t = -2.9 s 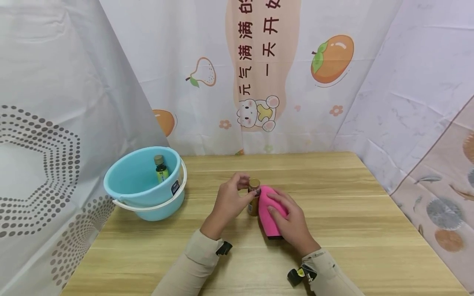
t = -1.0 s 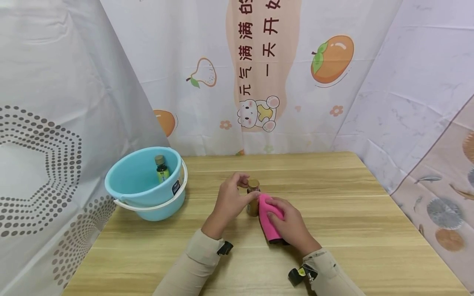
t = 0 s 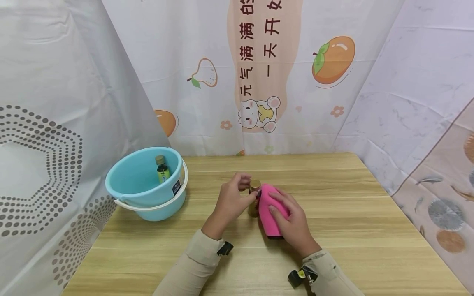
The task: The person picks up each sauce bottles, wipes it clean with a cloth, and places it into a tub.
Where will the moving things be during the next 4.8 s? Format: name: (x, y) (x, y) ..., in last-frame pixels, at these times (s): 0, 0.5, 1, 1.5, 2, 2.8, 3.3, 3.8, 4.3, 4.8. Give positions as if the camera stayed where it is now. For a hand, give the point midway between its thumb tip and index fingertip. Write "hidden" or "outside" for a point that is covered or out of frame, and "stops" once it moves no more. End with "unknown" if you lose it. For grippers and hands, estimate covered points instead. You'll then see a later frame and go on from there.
folded pink cloth: (270, 212) (271, 212) (270, 215) (269, 219) (269, 220) (270, 214) (271, 211) (269, 214) (267, 220) (266, 221)
left hand: (253, 187) (254, 187) (254, 187) (254, 186) (253, 185) (254, 186) (255, 187) (255, 187) (253, 186) (245, 181)
right hand: (269, 202) (268, 202) (266, 205) (265, 209) (265, 210) (266, 204) (269, 202) (265, 205) (263, 210) (263, 211)

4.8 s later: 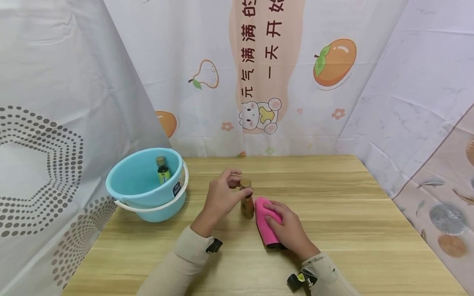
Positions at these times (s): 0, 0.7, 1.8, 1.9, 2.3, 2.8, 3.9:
amber sauce bottle with gold cap: (247, 200) (204, 164) (166, 158) (167, 159) (171, 165) (172, 168) (173, 169)
folded pink cloth: (267, 223) (267, 222) (267, 222) (267, 222) (267, 222) (267, 223) (293, 206)
left hand: (245, 183) (197, 141) (160, 133) (160, 135) (165, 150) (165, 159) (161, 157)
right hand: (263, 213) (263, 213) (263, 213) (263, 213) (264, 213) (263, 213) (289, 196)

